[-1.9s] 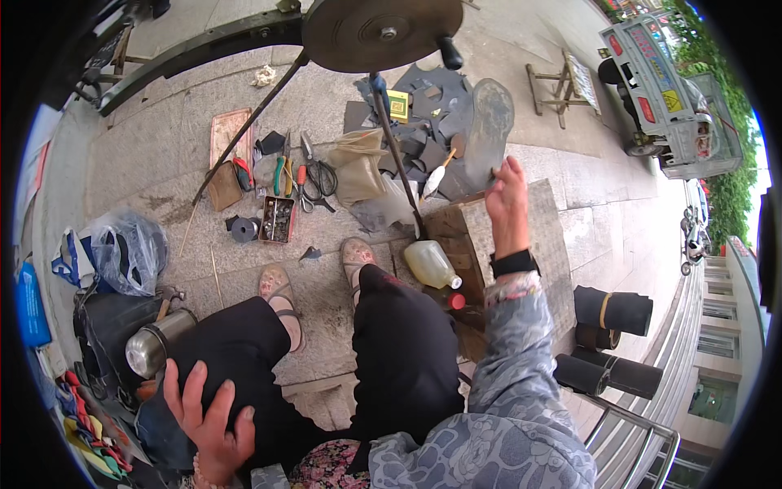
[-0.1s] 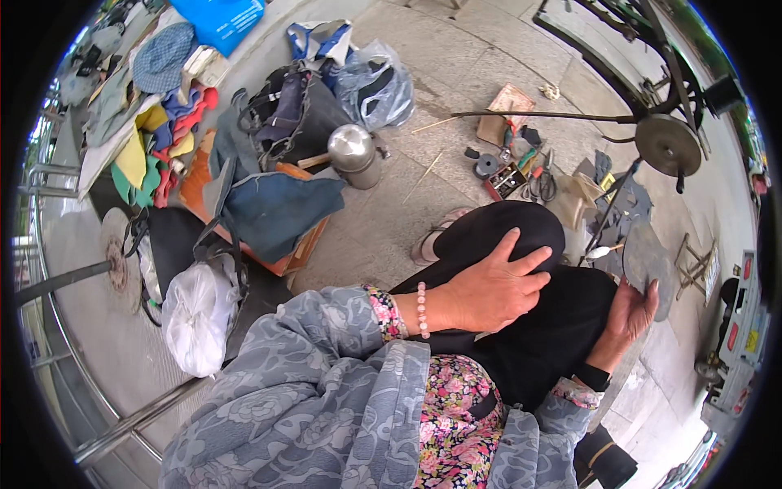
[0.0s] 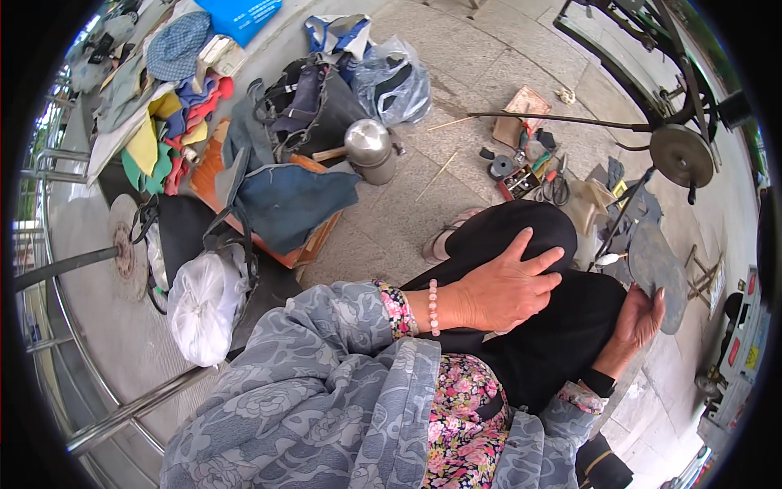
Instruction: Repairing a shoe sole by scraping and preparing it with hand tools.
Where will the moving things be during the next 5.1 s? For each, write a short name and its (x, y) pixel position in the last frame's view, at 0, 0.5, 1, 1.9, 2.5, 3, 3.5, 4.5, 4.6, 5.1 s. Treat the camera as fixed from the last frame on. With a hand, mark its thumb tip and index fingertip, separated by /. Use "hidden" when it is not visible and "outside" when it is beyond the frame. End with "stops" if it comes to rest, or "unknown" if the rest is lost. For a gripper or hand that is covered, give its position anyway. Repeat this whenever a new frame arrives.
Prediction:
worn gray shoe sole: (657, 276) (659, 291) (663, 288) (643, 251) (632, 289) (629, 341) (636, 386) (616, 309) (617, 309) (623, 318)
blue-gray denim cloth: (288, 199) (288, 199) (293, 196) (288, 230) (125, 166) (391, 321) (508, 264) (424, 207) (427, 203) (452, 244)
left hand: (529, 313)/(538, 297) (532, 305)/(551, 278) (270, 217)/(258, 179) (251, 222)/(237, 221) unknown
right hand: (663, 292)/(667, 272) (669, 302)/(669, 278) (668, 293)/(668, 273) (656, 268)/(652, 247) (655, 291)/(645, 264) (645, 341)/(644, 338) (647, 391)/(651, 367) (622, 292)/(621, 281) (628, 297)/(627, 286) (636, 318)/(628, 306)

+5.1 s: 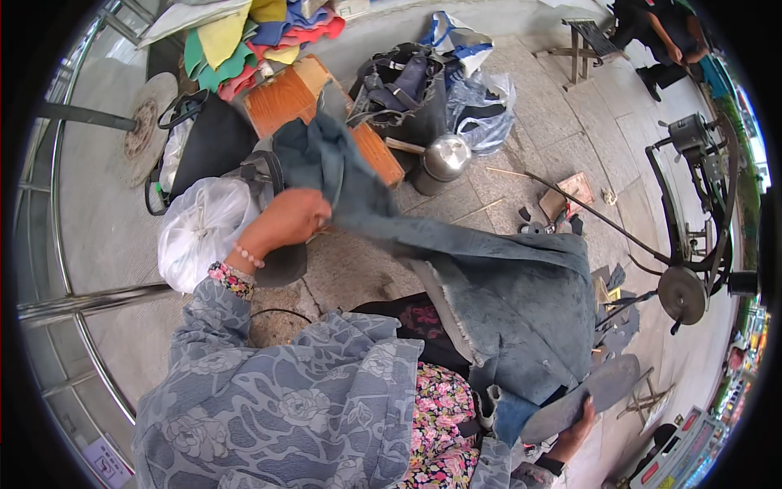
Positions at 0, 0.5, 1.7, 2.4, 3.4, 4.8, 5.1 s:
worn gray shoe sole: (582, 399) (594, 404) (583, 392) (630, 337) (590, 267) (606, 280) (598, 285)
blue-gray denim cloth: (495, 287) (502, 302) stops
stainless steel thermos: (441, 164) (441, 164) (441, 173) (357, 134) (168, 333) (162, 337) (162, 337)
left hand: (321, 214)/(326, 208) (411, 180)/(407, 161) (430, 196)/(425, 192) (327, 178)/(338, 162) (175, 348)/(174, 348) stops
right hand: (594, 402)/(589, 390) (617, 395)/(602, 386) (599, 390)/(584, 385) (649, 335)/(632, 318) (604, 260)/(588, 253) (619, 272)/(606, 263) (612, 280)/(603, 270)

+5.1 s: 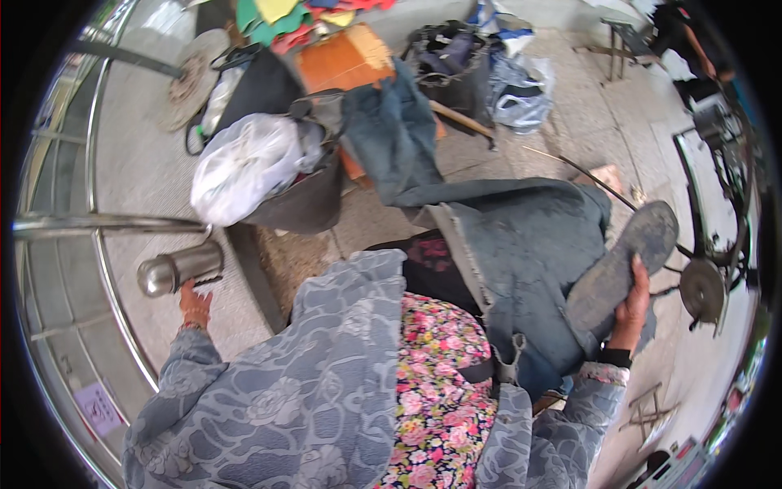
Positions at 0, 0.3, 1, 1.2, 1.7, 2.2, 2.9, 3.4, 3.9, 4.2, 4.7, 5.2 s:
worn gray shoe sole: (623, 264) (626, 276) (572, 397) (576, 405) (553, 433) (500, 436) (553, 454) (565, 419) (557, 427) (550, 436) (564, 424) (588, 402)
blue-gray denim cloth: (525, 257) (525, 257) (529, 279) (525, 288) (500, 283) stops
left hand: (190, 280)/(191, 282) (258, 272)/(259, 270) (478, 294)/(503, 297) (484, 412)/(510, 417) (526, 159)/(535, 140) (504, 142)/(506, 138) (546, 303)/(590, 280) (548, 231)/(578, 215) (545, 216)/(573, 200) (551, 219)/(575, 203) (568, 261)/(594, 244) (490, 89)/(488, 67)
right hand: (637, 260)/(629, 251) (641, 272)/(637, 261) (586, 401)/(584, 386) (586, 407)/(584, 393) (565, 441)/(563, 422) (489, 444)/(490, 427) (559, 463)/(560, 437) (570, 424)/(572, 421) (563, 433)/(566, 431) (556, 444)/(557, 436) (570, 429)/(571, 419) (594, 404)/(591, 396)

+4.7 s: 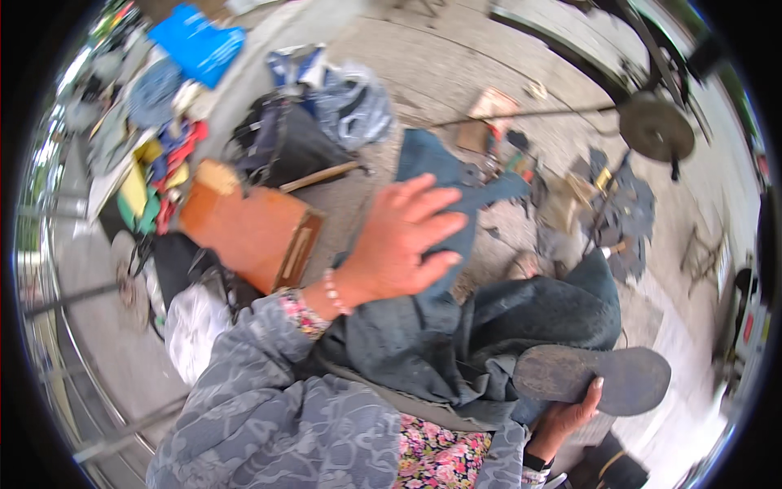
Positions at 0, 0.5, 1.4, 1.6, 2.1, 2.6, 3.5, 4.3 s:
worn gray shoe sole: (593, 378) (599, 349) (600, 331) (603, 330) (602, 333) (593, 328) hidden hidden
small navy zippered bag: (263, 134) (263, 134) (192, 166) (185, 198) (225, 220) (224, 208) stops
left hand: (445, 260)/(457, 222) (290, 154)/(277, 135) (160, 175)/(167, 169) (170, 199)/(174, 193) (229, 233)/(218, 241) (278, 163)/(278, 162) (307, 160)/(307, 153) (305, 165)/(306, 158)
right hand: (599, 382)/(600, 366) (604, 351)/(603, 337) (598, 342)/(599, 338) (599, 341)/(600, 337) (612, 334)/(604, 325) (617, 327)/(610, 325) unknown

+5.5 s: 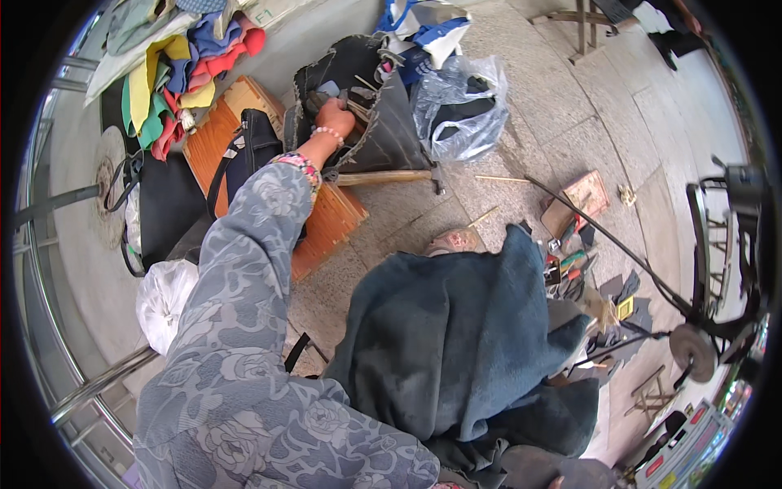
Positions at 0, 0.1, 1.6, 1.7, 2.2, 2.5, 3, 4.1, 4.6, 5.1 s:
worn gray shoe sole: hidden (552, 482) (484, 469) (483, 467) (493, 465) (503, 488) outside (520, 427) stops
blue-gray denim cloth: (452, 348) (452, 348) (452, 348) (454, 350) (458, 395) (450, 436) outside stops
metal file with wooden handle: hidden hidden (433, 420) (419, 427) (399, 438) (346, 386) (524, 420) (563, 416) (516, 427) (525, 436)
left hand: (345, 114)/(342, 105) (353, 108)/(350, 99) (410, 451)/(422, 448) (394, 454)/(410, 443) (365, 454)/(366, 438) (310, 429)/(310, 418) (463, 449)/(471, 426) (515, 418)/(549, 416) (479, 435)/(506, 418) (483, 434)/(516, 433)

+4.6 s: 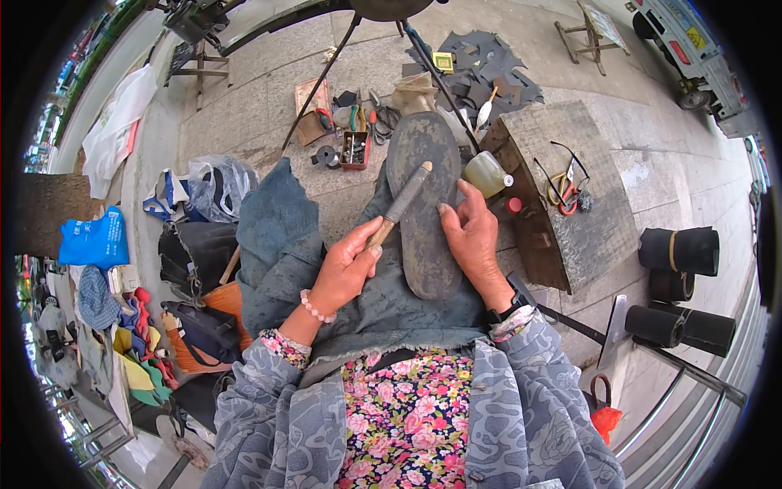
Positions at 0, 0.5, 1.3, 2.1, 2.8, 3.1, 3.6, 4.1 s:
metal file with wooden handle: (398, 210) (404, 201) (399, 218) (420, 228) (424, 236) stops
left hand: (377, 255)/(382, 220) (378, 249)/(382, 213) (377, 271)/(382, 240) (380, 276)/(386, 246) (386, 279)/(394, 248) (389, 281)/(395, 248) stops
right hand: (444, 210)/(461, 184) (442, 209)/(460, 183) (459, 208)/(472, 182) stops

